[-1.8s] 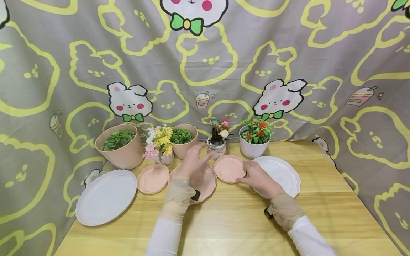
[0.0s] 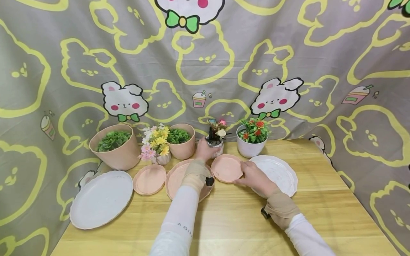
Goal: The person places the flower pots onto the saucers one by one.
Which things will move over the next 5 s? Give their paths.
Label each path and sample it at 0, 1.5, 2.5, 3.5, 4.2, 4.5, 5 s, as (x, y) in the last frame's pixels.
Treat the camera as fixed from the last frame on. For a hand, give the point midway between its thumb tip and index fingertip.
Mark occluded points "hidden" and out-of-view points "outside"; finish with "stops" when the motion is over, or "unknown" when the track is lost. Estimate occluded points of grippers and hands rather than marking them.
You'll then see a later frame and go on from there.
small marbled pot with roses: (215, 145) (221, 147) (229, 162) stops
left hand: (213, 142) (218, 141) (228, 157) (229, 158) (222, 157) (217, 156) (194, 153)
right hand: (237, 174) (237, 172) (236, 172) (236, 173) (249, 172) (252, 172) (243, 173)

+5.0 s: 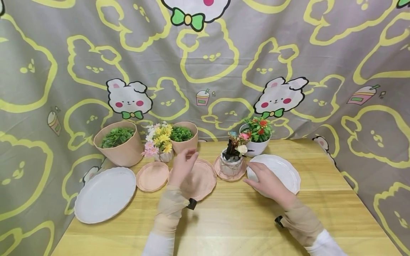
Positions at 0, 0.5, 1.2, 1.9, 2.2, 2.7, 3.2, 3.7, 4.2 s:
left hand: (197, 151) (172, 159) (166, 181) (169, 188) stops
right hand: (246, 171) (235, 169) (216, 163) (192, 142) (196, 129) (199, 126) (196, 129) (195, 132) (201, 130)

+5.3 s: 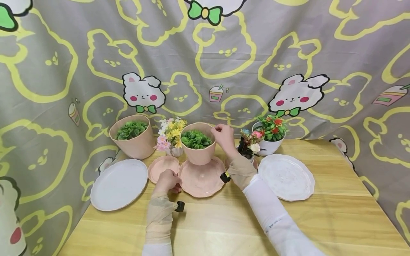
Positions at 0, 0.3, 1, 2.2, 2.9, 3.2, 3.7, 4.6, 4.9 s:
medium peach pot with green plant: (199, 143) (197, 152) (197, 161) stops
left hand: (179, 183) (179, 182) (179, 183) (174, 175) (161, 156) (165, 152) (183, 154) (228, 155) (251, 163)
right hand: (212, 129) (210, 137) (210, 147) (221, 137) (275, 131) (294, 133) (316, 139) (327, 150) (327, 150)

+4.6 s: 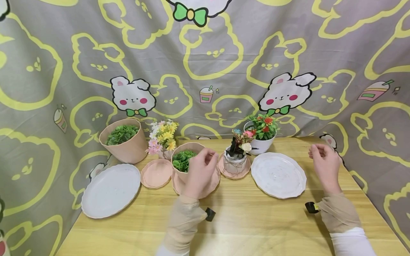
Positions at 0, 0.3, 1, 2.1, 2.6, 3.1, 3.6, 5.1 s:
white pot with red flowers: (261, 135) (261, 135) (261, 135) (261, 135) (260, 135) (259, 135) (259, 135) (287, 147)
left hand: (218, 155) (242, 163) (257, 178) (259, 187) stops
right hand: (316, 146) (316, 146) (311, 139) (280, 123) (278, 124) (272, 125) (276, 125) (309, 136)

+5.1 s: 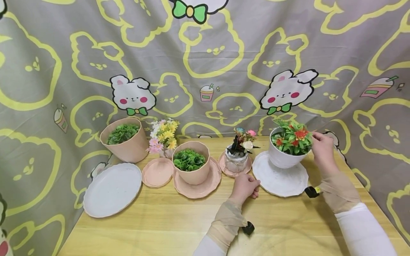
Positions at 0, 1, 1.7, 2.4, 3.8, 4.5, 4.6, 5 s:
white pot with red flowers: (289, 146) (286, 158) (286, 159) stops
left hand: (261, 186) (261, 186) (260, 183) (245, 165) (153, 151) (136, 155) (135, 155) (131, 153)
right hand: (311, 134) (306, 148) (308, 146) (318, 134) (280, 126) (238, 137) (233, 139) (210, 151)

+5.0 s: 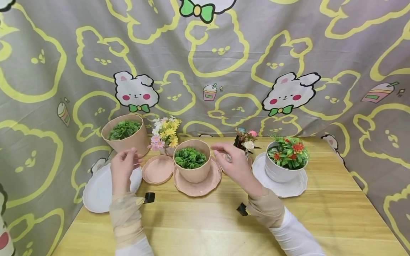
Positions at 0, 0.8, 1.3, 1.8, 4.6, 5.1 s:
left hand: (133, 149) (140, 145) (144, 144) (144, 144) unknown
right hand: (213, 150) (178, 179) (164, 192) (159, 191) (159, 185) (159, 186)

